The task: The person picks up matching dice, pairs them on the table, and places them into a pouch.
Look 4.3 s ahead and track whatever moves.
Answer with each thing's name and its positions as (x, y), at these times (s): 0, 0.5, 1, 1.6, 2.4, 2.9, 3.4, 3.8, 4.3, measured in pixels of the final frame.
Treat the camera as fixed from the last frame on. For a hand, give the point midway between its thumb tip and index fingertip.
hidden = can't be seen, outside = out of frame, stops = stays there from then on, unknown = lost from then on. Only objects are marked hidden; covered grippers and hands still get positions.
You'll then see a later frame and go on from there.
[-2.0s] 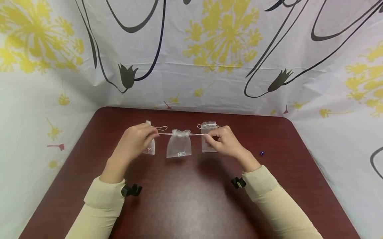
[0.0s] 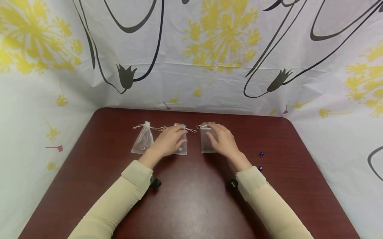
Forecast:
blue die: (262, 154) (262, 154) (262, 154) (262, 154) (262, 154) (262, 154) (260, 150) (256, 145) (240, 145)
left hand: (190, 136) (203, 144) (211, 153) (210, 158) unknown
right hand: (211, 129) (226, 133) (245, 136) (268, 140) (267, 151) (266, 154) (264, 150) (259, 148) (242, 148)

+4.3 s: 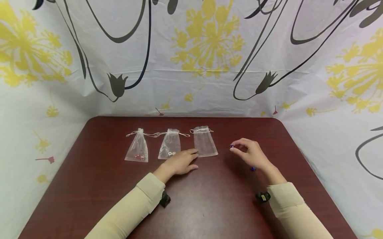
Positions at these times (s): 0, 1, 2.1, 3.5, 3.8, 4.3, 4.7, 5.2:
blue die: (232, 146) (197, 172) (196, 179) stops
right hand: (234, 149) (200, 174) (207, 174) (253, 160) (253, 163) (254, 167) (255, 169) (253, 165)

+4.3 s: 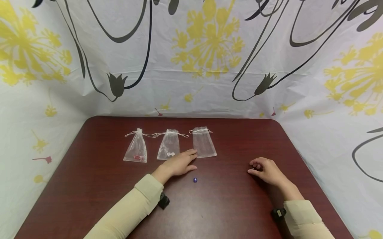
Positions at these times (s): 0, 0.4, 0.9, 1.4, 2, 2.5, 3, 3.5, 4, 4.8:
blue die: (252, 169) (252, 169) (250, 163) (244, 161) (234, 161) (222, 164) (211, 168) (205, 172) (204, 176) (204, 177)
right hand: (253, 168) (253, 170) (252, 166) (246, 163) (235, 163) (224, 167) (212, 171) (207, 174) (205, 179) (211, 169)

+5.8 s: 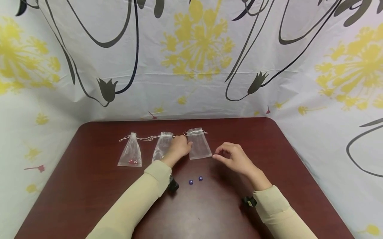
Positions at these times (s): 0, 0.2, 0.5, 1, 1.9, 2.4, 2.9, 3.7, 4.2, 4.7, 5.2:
sheer white drawstring pouch: (199, 144) (199, 144) (199, 143) (200, 140) (192, 151) (187, 151) (178, 157) (167, 161) stops
blue die: (191, 182) (191, 182) (191, 182) (191, 182) (191, 182) (191, 182) (191, 182) (190, 181) (189, 180) (189, 167) (187, 150)
left hand: (193, 145) (194, 143) (194, 145) (196, 141) (187, 153) (178, 140) (174, 153) (163, 155) stops
right hand: (218, 157) (219, 157) (220, 158) (219, 154) (208, 143) (202, 145) (194, 154) (191, 180) (192, 182) (191, 170) (188, 153)

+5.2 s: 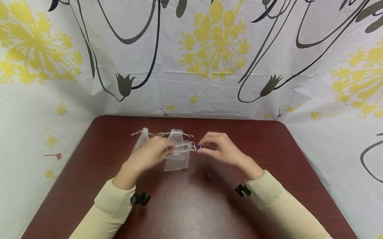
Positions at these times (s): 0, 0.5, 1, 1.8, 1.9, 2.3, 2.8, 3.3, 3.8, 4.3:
sheer white drawstring pouch: (178, 157) (182, 154) (184, 154) (184, 154) (184, 154) (184, 154) (182, 156) (183, 157) (183, 154) (187, 151)
blue die: (199, 147) (190, 145) (182, 163) (183, 163) (183, 164) (183, 164) (182, 165) (183, 167) (181, 165) (185, 161)
blue die: (209, 177) (209, 177) (209, 177) (209, 177) (209, 177) (209, 177) (209, 176) (209, 176) (211, 161) (209, 140)
left hand: (178, 152) (186, 151) (186, 151) (183, 152) (183, 152) (183, 152) (182, 153) (183, 154) (183, 152) (187, 148)
right hand: (201, 151) (193, 148) (200, 143) (217, 154) (217, 157) (214, 168) (213, 177) (212, 179) (213, 164) (211, 144)

